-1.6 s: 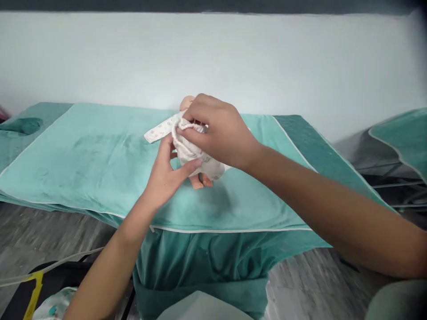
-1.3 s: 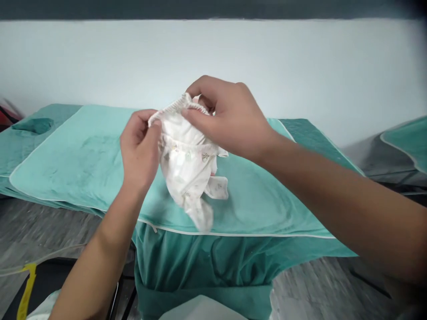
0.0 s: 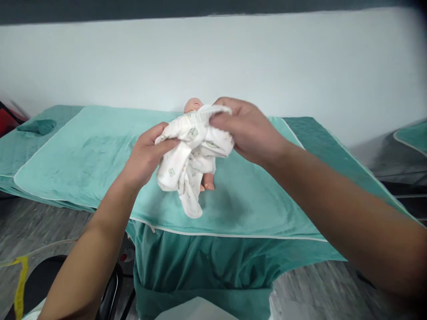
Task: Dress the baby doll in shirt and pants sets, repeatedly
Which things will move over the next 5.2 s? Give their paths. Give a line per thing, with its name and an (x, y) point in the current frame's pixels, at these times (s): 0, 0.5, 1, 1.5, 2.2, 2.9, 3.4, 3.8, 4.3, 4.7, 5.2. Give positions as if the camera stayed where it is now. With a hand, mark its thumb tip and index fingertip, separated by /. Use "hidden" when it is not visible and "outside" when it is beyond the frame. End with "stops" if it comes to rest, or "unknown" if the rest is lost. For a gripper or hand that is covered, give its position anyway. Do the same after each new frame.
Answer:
white patterned baby pants: (193, 153) (195, 169) (193, 174) (202, 187) (209, 201) (209, 159) (201, 158) (200, 157) (201, 159) stops
left hand: (184, 139)/(182, 139) (207, 171)/(203, 156) (192, 152)/(195, 149) (202, 167)/(202, 163) (220, 181)/(218, 177) (206, 141)/(206, 135) (194, 139)/(191, 139) (194, 142)/(190, 141) (197, 147)/(193, 142) (195, 141)/(189, 148) (188, 138)/(189, 143)
right hand: (204, 122)/(214, 126) (198, 133)/(206, 141) (192, 161)/(190, 161) (207, 174)/(202, 169) (220, 182)/(218, 179) unknown

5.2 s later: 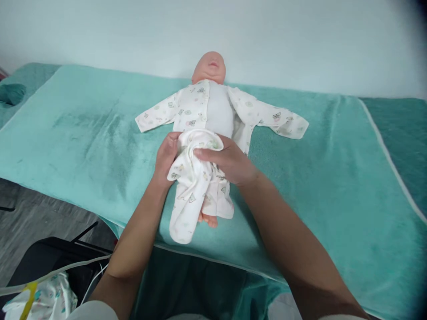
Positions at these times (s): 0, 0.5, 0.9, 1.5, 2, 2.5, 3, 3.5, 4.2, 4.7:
white patterned baby pants: (198, 180) (199, 178) (198, 177) (201, 177) (191, 174) (205, 178) (202, 189) (212, 211) (196, 207) (195, 199)
left hand: (178, 139)/(185, 141) (190, 147)/(183, 131) (190, 152)/(186, 135) (197, 161)/(189, 136) (185, 145)/(178, 135) (209, 164)/(203, 142) (198, 173)/(201, 162) (217, 234)/(208, 222) (179, 223)/(176, 218) (173, 194)/(168, 192)
right hand: (191, 154)/(188, 146) (191, 150)/(187, 148) (193, 164)/(189, 156) (192, 150)/(191, 141) (190, 184)/(185, 171) (192, 159)/(185, 149) (196, 178)/(190, 165) (209, 186)/(200, 187) (200, 192)/(203, 191) (197, 193)/(205, 185)

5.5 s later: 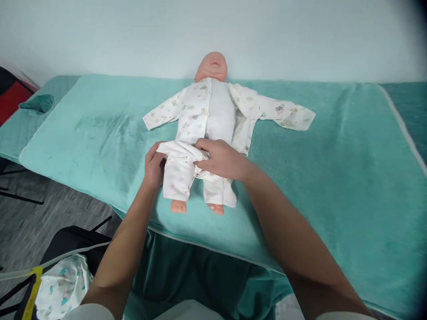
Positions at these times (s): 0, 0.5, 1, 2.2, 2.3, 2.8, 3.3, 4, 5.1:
white patterned baby pants: (193, 172) (202, 174) (202, 174) (203, 159) (205, 152) (204, 153) (201, 148) (208, 151) (207, 144)
left hand: (170, 151)/(170, 149) (191, 143)/(185, 131) unknown
right hand: (198, 162)/(198, 159) (236, 114)/(244, 115) (268, 117)/(270, 116) (226, 134)/(236, 133) (229, 124)/(238, 125) (227, 143)/(234, 136) (220, 142)/(228, 138) (238, 115)/(241, 124) (234, 104)/(234, 109)

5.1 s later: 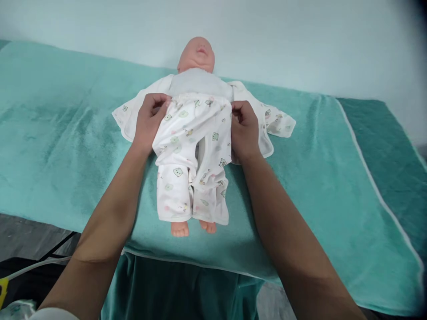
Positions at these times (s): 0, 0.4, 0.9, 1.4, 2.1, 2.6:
left hand: (174, 104)/(168, 104) (179, 96)/(162, 97) (181, 88)/(173, 89) (174, 86)/(164, 87) (175, 93)/(174, 83) (173, 93)/(175, 86)
right hand: (226, 107)/(224, 112) (221, 92)/(222, 105) (215, 90)/(218, 100) (206, 84)/(216, 90) (216, 93)/(223, 103) (213, 124)/(220, 133)

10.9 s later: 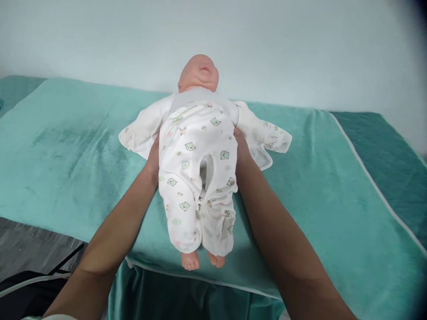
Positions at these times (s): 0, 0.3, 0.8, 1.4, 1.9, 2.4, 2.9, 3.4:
white patterned baby pants: (199, 164) (197, 162) (195, 162) (197, 163) (197, 163) (196, 165) (190, 165) (189, 166)
baby doll: (199, 144) (198, 145) (195, 150) stops
left hand: (167, 129)/(184, 136) (169, 129)/(176, 128) (181, 111)/(181, 110) (190, 96)/(183, 99) (185, 98)/(174, 106) (175, 116)/(181, 110) (162, 124)/(166, 123) (175, 129)/(167, 137)
right hand: (216, 129)/(216, 124) (219, 128)/(218, 124) (214, 117)/(214, 115) (205, 109)/(209, 115) (206, 102)/(211, 110) (215, 115)/(207, 110) (193, 147)/(185, 137) (191, 145)/(183, 149)

